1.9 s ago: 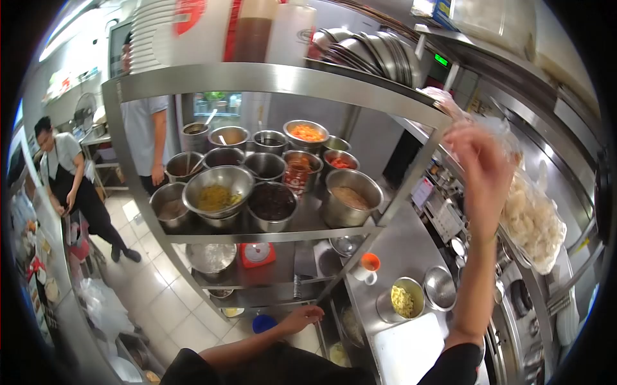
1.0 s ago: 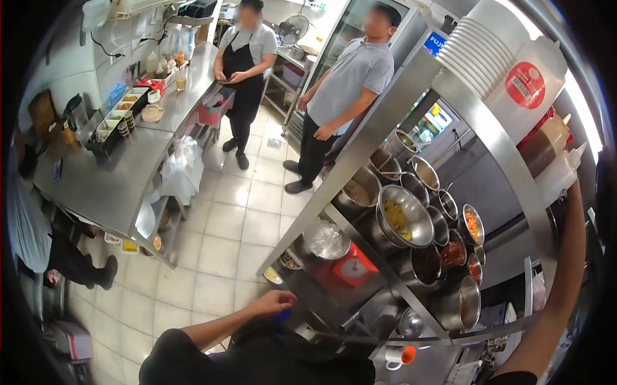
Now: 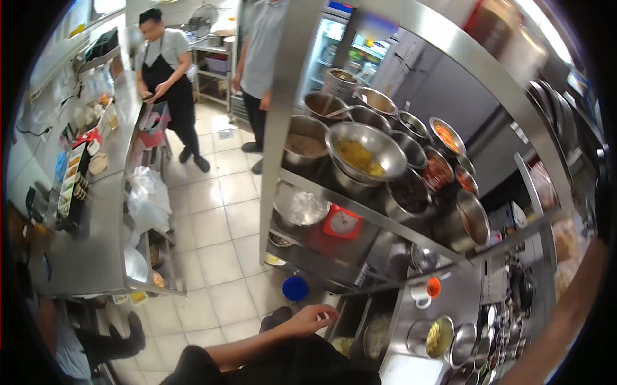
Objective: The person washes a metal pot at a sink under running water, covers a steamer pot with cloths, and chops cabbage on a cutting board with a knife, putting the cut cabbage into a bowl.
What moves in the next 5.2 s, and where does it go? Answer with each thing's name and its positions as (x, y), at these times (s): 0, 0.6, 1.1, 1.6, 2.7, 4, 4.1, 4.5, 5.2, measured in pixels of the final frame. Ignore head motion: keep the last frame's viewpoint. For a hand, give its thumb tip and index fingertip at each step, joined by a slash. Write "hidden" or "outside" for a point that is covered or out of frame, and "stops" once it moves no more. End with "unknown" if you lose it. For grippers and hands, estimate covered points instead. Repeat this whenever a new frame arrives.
shallow steel bowl: hidden outside outside outside outside outside outside outside (435, 323)
straight-sided steel pot: (431, 338) (431, 338) (431, 341) outside outside outside outside outside (437, 373)
left hand: (330, 322)/(337, 315) (386, 367)/(404, 356) (428, 334)/(429, 327) (442, 384)/(449, 384) outside outside outside outside (426, 322)/(425, 323)

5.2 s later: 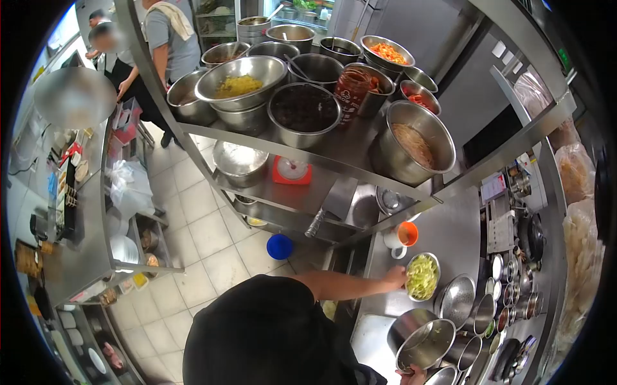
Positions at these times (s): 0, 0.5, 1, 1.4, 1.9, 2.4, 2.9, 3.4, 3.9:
shallow steel bowl: (421, 276) (445, 260) stops
straight-sided steel pot: (421, 341) (412, 280) stops
cabbage wedge: outside outside outside outside outside outside (389, 357) (388, 360) (387, 369)
left hand: (406, 276)/(406, 277) (374, 281)/(377, 278) outside outside outside outside/(409, 384) (392, 360)/(408, 348) (396, 366)/(403, 354) (385, 377)/(396, 366)
right hand: (420, 365)/(424, 359) (408, 315)/(404, 310) outside outside outside outside outside outside outside

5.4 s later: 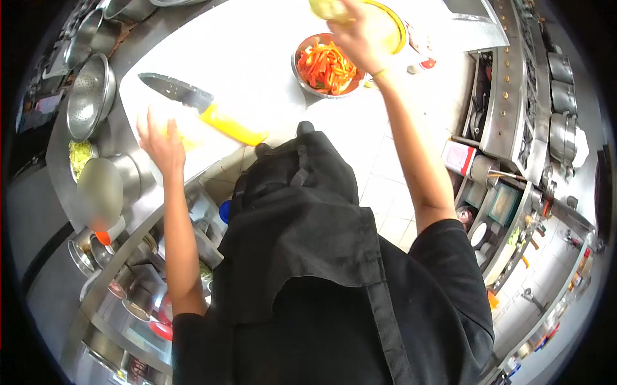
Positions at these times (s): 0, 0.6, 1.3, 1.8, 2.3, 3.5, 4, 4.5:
cabbage wedge: (183, 130) (181, 144) (193, 121) (194, 124) (202, 121) (195, 121) (194, 120) (191, 112)
orange-handled knife: (201, 104) (201, 104) (222, 97) (250, 106) (239, 114) (227, 111) (224, 110) (231, 83)
left hand: (172, 122)/(155, 110) (171, 120)/(156, 108) (182, 103)/(180, 89) (189, 106)/(186, 94) (194, 98)/(194, 92) (188, 101)/(186, 94) (186, 102)/(182, 95) (135, 137)/(126, 120)
right hand: (331, 33)/(336, 6) (324, 81)/(322, 45) (248, 112)/(233, 85) (253, 119)/(261, 109) (248, 130)/(247, 122) (235, 130)/(233, 118) (230, 134)/(229, 121) (227, 103)/(229, 92)

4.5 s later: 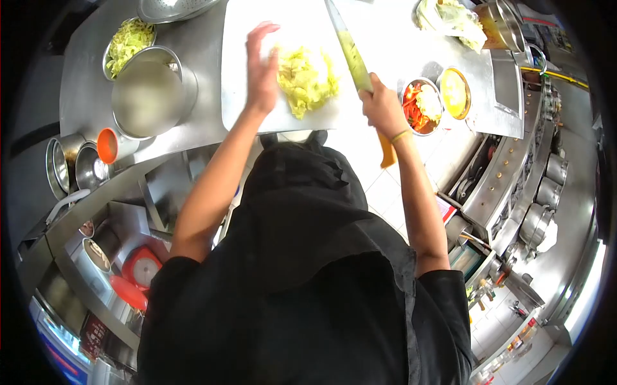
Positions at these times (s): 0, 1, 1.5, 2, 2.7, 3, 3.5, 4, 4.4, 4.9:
straight-sided steel pot: (153, 91) (137, 47) (508, 90) (522, 93) (505, 76) (510, 82) (517, 78) (508, 77) (498, 83) (508, 83)
orange-handled knife: (360, 75) (368, 64) stops
dark green scouring pad: hidden hidden hidden (539, 62) (515, 43) (529, 62) (506, 76) stops
chrome swivel faucet: hidden (547, 80) (547, 80) (540, 62) (542, 71) stops
left hand: (280, 58)/(278, 35) (167, 95)/(140, 93) (516, 95)/(515, 91) (525, 99)/(524, 96) (503, 67)/(502, 65) (506, 76)/(507, 76) (518, 70)/(518, 66) (506, 68)/(507, 70) (496, 67)/(493, 68) (510, 77)/(505, 74)
right hand: (361, 92)/(364, 84) (507, 193)/(510, 190) (533, 113)/(531, 106) (528, 65)/(528, 59) (522, 56)/(519, 49) (534, 59)/(533, 57) (510, 84)/(508, 78) (504, 92)/(499, 84) (506, 97)/(505, 95) (511, 80)/(503, 73)

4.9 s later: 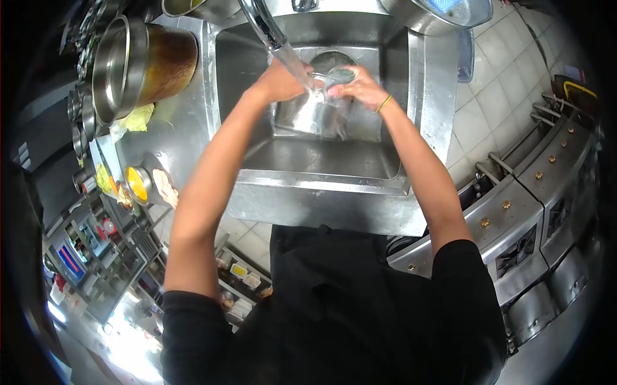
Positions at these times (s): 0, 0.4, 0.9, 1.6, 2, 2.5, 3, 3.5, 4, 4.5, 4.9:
straight-sided steel pot: (311, 108) (327, 106) (332, 108) (315, 124) (308, 123) (312, 116) (337, 124) (311, 104) (308, 117) (312, 98) (324, 90)
dark green scouring pad: (339, 76) (338, 78) (337, 81) (331, 100) (288, 138) (349, 72) outside outside stops
left hand: (317, 89)/(314, 81) (303, 83)/(312, 82) (326, 103)/(324, 103) (296, 143)/(298, 137) (293, 155)/(284, 148) (290, 150)/(287, 139) (342, 97)/(318, 96) (284, 92)/(286, 108) (284, 106)/(282, 125) (312, 110)/(294, 111) (307, 119)/(300, 104)
right hand: (328, 95)/(326, 79) (317, 103)/(315, 89) (349, 85)/(337, 91) (329, 111)/(329, 106) (288, 147)/(282, 147) (284, 132)/(285, 131) (474, 8)/outside (281, 85)/(278, 83) (306, 90)/(320, 83) (352, 83)/(347, 77) (335, 126)/(328, 122)

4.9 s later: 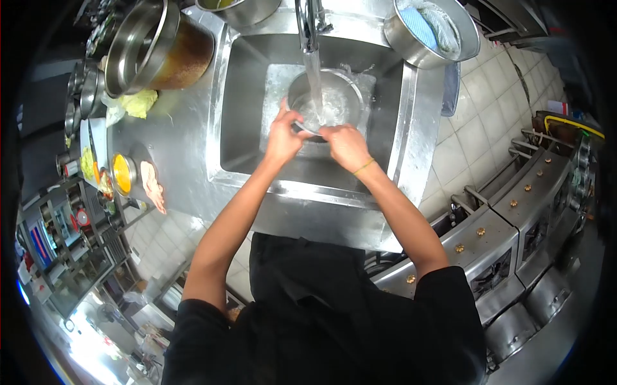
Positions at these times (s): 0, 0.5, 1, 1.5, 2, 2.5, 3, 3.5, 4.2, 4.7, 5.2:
straight-sided steel pot: (325, 106) (335, 129) (354, 121) hidden hidden hidden hidden (136, 301) (130, 271) (115, 244) (184, 324)
chrome swivel faucet: (308, 25) (318, 12) (299, 6) (299, 6) (299, 6) (299, 6) (299, 6) (299, 6) (299, 6) hidden hidden
blue cloth: hidden hidden hidden hidden hidden hidden hidden hidden hidden (69, 356) (203, 368)
left hand: (305, 130)/(301, 115) (317, 73)/(328, 49) (205, 180)/(205, 181) (246, 295)/(248, 295) (236, 299)/(240, 298) (221, 299)/(222, 296) (193, 292)/(193, 290) (144, 305)/(138, 298) (136, 284)/(132, 283) (108, 259)/(109, 251) (153, 312)/(154, 310)
right hand: (330, 139)/(324, 136) (355, 126)/(352, 124) (397, 141)/(386, 135) (191, 262)/(197, 262) (185, 287)/(190, 283) (188, 270)/(193, 264) (171, 264)/(175, 254) (140, 308)/(139, 306) unknown

